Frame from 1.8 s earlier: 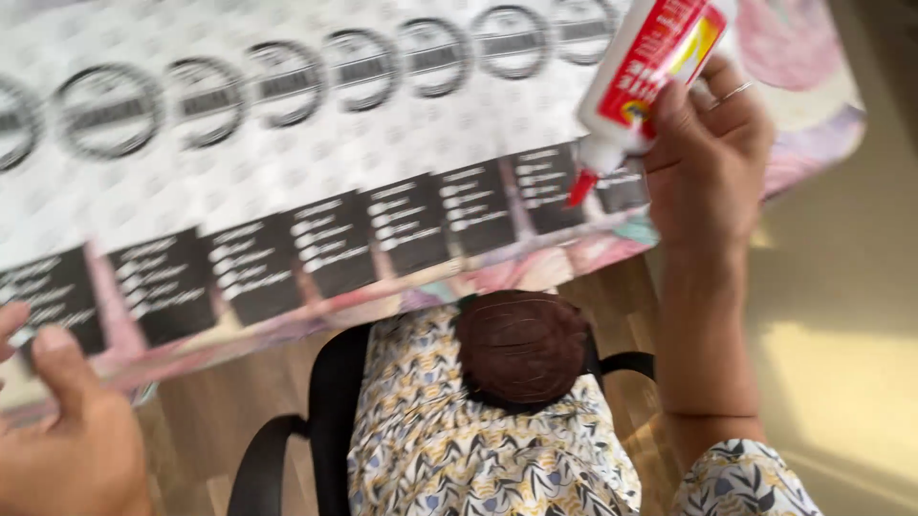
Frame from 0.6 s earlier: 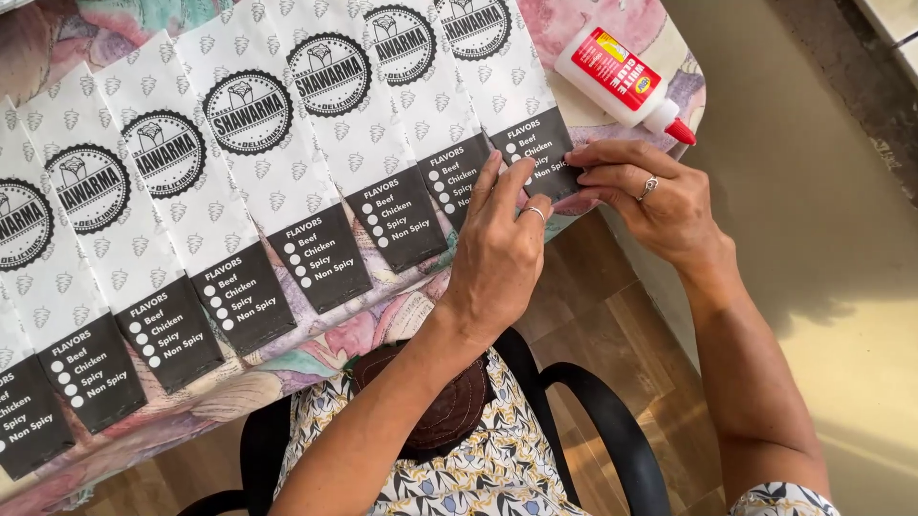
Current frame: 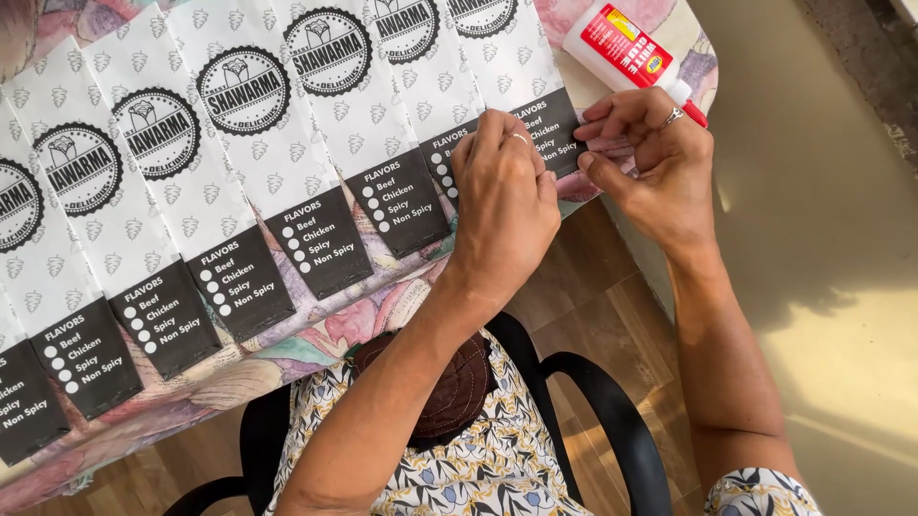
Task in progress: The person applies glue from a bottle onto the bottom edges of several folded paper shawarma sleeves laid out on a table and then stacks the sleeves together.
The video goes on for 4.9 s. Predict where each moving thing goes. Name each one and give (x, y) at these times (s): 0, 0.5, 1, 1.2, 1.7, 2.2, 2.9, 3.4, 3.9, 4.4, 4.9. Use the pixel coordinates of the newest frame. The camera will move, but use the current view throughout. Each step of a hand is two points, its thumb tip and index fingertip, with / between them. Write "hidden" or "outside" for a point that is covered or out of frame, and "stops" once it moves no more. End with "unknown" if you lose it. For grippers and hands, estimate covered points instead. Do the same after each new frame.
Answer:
paper shawarma sleeve: (354, 106) (354, 106) (354, 106) (354, 106) (354, 106) (354, 106) (354, 106) (354, 106) (354, 106) (379, 107) (379, 115)
left hand: (543, 177)/(544, 170) (567, 160)/(550, 148) (547, 181)/(545, 156) (538, 177)/(543, 162) (482, 228)/(479, 199) (488, 220)/(480, 221) (478, 217)/(466, 214) (499, 212)/(474, 207) (487, 214)/(484, 206) (423, 269)/(414, 243) (423, 261)/(421, 261)
right hand: (584, 159)/(607, 147) (576, 139)/(600, 128) (548, 151)/(594, 124) (589, 134)/(598, 125) (511, 209)/(516, 184) (511, 204)/(512, 202) (491, 185)/(529, 174) (514, 178)/(537, 184) (516, 169)/(523, 175) (452, 243)/(445, 225) (450, 236)/(454, 241)

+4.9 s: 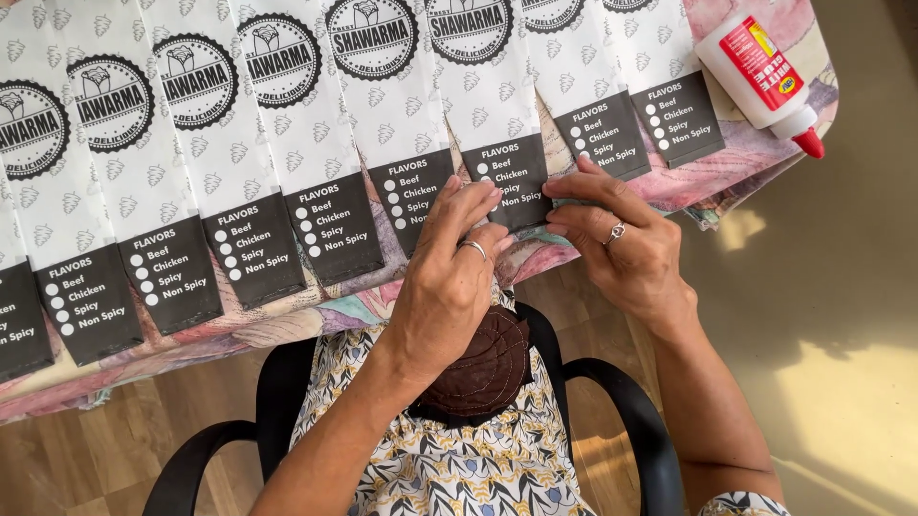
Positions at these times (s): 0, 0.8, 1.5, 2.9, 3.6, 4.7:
paper shawarma sleeve: (387, 100) (387, 100) (387, 100) (390, 103) (408, 109) (410, 109)
left hand: (505, 237)/(502, 236) (484, 225)/(481, 216) (495, 220)/(490, 203) (431, 271)/(424, 247) (439, 252)/(435, 258) (428, 250)/(418, 242)
right hand: (544, 215)/(546, 221) (532, 183)/(556, 180) (498, 195)/(545, 171) (454, 261)/(447, 244) (470, 232)/(476, 238) (467, 221)/(472, 218)

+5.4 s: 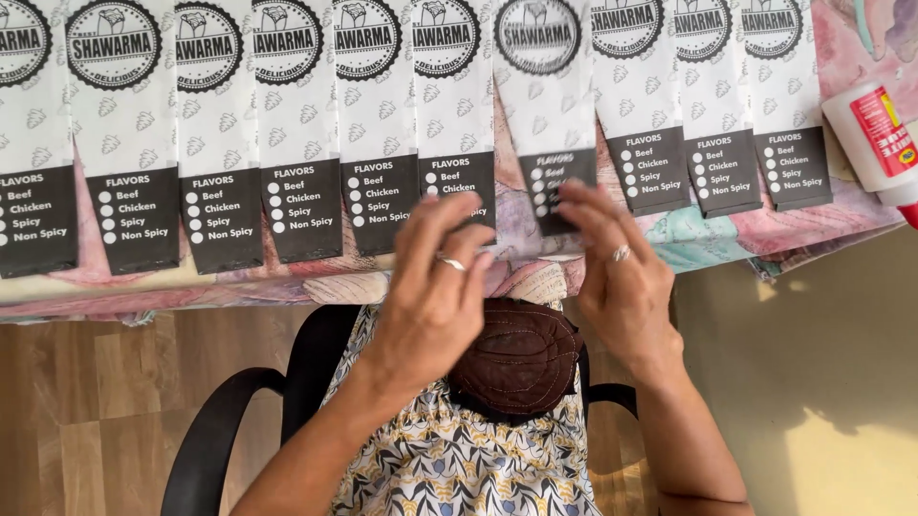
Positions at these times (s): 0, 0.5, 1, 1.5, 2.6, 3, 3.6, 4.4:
paper shawarma sleeve: (546, 95) (563, 76) stops
paper shawarma sleeve: (450, 97) (466, 102) (479, 105) (478, 105) (460, 108) (461, 101) (481, 68) (481, 68)
paper shawarma sleeve: (373, 102) (373, 102) (373, 102) (373, 102) (373, 102) (373, 102) (398, 108) (402, 111)
left hand: (485, 254)/(493, 241) (473, 255)/(473, 234) (480, 242)/(472, 249) (473, 239)/(461, 223) (440, 253)/(471, 222) (399, 258)/(388, 234) (392, 256)/(398, 253) (406, 242)/(384, 224)
right hand: (597, 226)/(564, 210) (518, 248)/(515, 235) (534, 236)/(540, 241) (496, 224)/(532, 214) (523, 219)/(519, 216) (510, 237)/(488, 211) (450, 252)/(442, 238) (441, 230)/(450, 213)

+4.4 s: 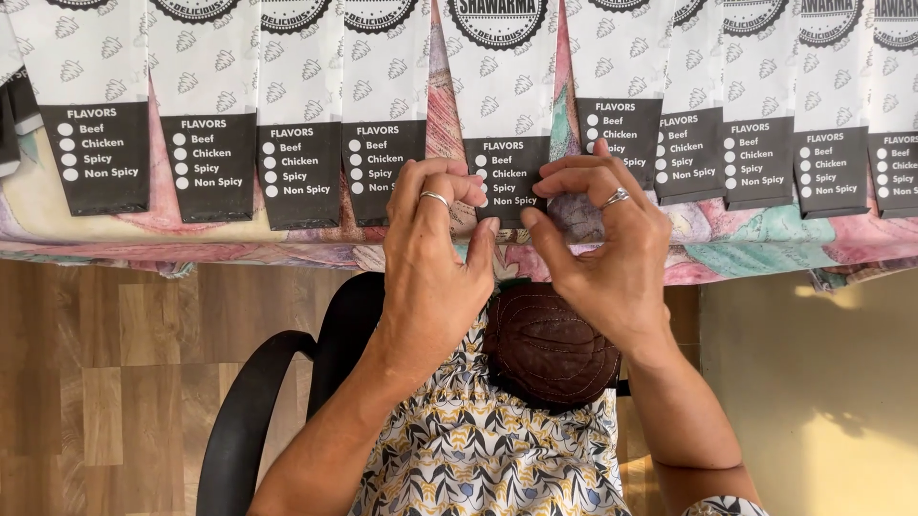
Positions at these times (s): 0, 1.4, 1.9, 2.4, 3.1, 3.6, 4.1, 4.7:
paper shawarma sleeve: (502, 76) (471, 75) (489, 59) stops
paper shawarma sleeve: (382, 60) (375, 57) (469, 66) (451, 71) (449, 73) (449, 73) (436, 73) (430, 77)
left hand: (487, 219)/(474, 198) (450, 200)/(403, 166) (478, 246)/(456, 186) (442, 241)/(449, 217) (447, 217)/(432, 222) (437, 225)/(435, 194) (430, 212)/(415, 187) (371, 208)/(364, 175)
right hand: (530, 210)/(545, 193) (536, 212)/(515, 196) (525, 217)/(515, 203) (485, 240)/(488, 227) (492, 211)/(497, 225) (491, 204)/(497, 188) (487, 206)/(490, 189) (487, 215)/(471, 186)

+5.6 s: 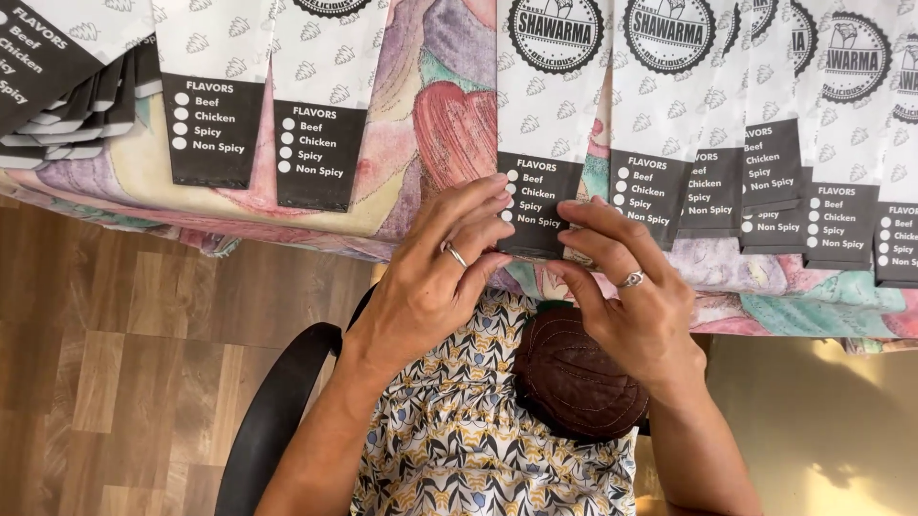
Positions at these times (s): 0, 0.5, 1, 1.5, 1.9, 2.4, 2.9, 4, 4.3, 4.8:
paper shawarma sleeve: (549, 97) (550, 93) (550, 95) (541, 96) (541, 94) (559, 89) (614, 77) stops
paper shawarma sleeve: (327, 43) (327, 43) (327, 43) (327, 43) (327, 43) (332, 41) (519, 67) (530, 84) stops
left hand: (512, 254)/(508, 226) (511, 235)/(503, 237) (507, 245)/(514, 207) (510, 226)/(497, 197) (494, 226)/(496, 193) (447, 165)/(382, 109) (482, 246)/(477, 179) (489, 216)/(473, 229) (484, 228)/(482, 201) (493, 217)/(468, 183)
right hand: (549, 263)/(560, 237) (566, 244)/(572, 255) (539, 229)/(569, 210) (552, 231)/(563, 223) (551, 232)/(560, 222) (576, 238)/(572, 207) (511, 256)/(519, 226) (541, 225)/(546, 241) (515, 220)/(547, 189) (534, 225)/(547, 193)

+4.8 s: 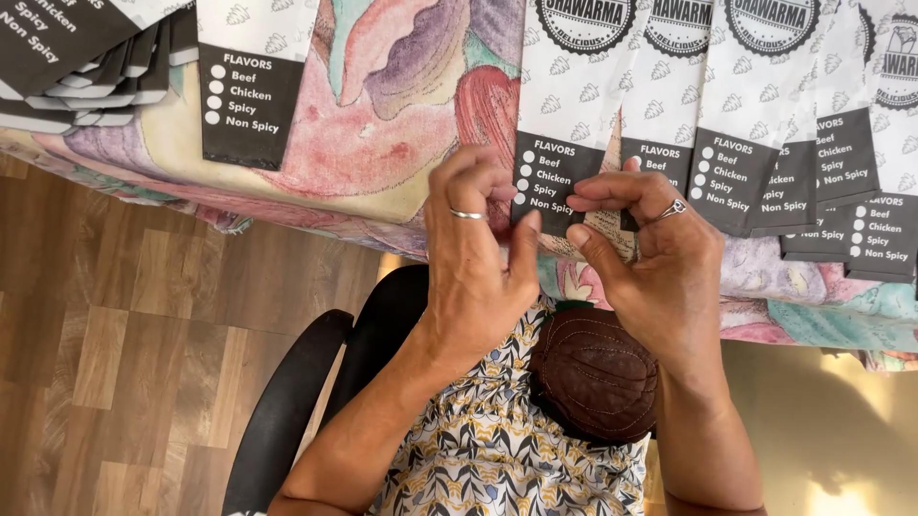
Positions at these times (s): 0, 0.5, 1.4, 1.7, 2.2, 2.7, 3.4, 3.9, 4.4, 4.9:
paper shawarma sleeve: (756, 79) (756, 79) (756, 79) (756, 79) (756, 79) (756, 79) (756, 79) (756, 79) (756, 79) (809, 75)
paper shawarma sleeve: (575, 79) (571, 74) (705, 95) (705, 95) (705, 95) (705, 95) (705, 95) (705, 95) (705, 95) hidden
paper shawarma sleeve: (258, 11) (258, 11) (533, 44) (537, 49) (545, 63) (544, 67) (546, 58) (555, 51) (555, 62) (732, 70)
left hand: (526, 215)/(506, 179) (495, 212)/(505, 182) (527, 242)/(515, 162) (494, 221)/(504, 191) (479, 216)/(495, 217) (489, 209)/(485, 194) (478, 186)/(467, 173) (488, 179)/(460, 159) (541, 118)/(471, 21) (761, 86)/outside
right hand: (568, 226)/(586, 193) (559, 231)/(578, 189) (582, 231)/(586, 204) (535, 235)/(543, 210) (551, 234)/(552, 224) (548, 211)/(569, 214) (540, 212)/(552, 196) (563, 208)/(554, 192) outside outside

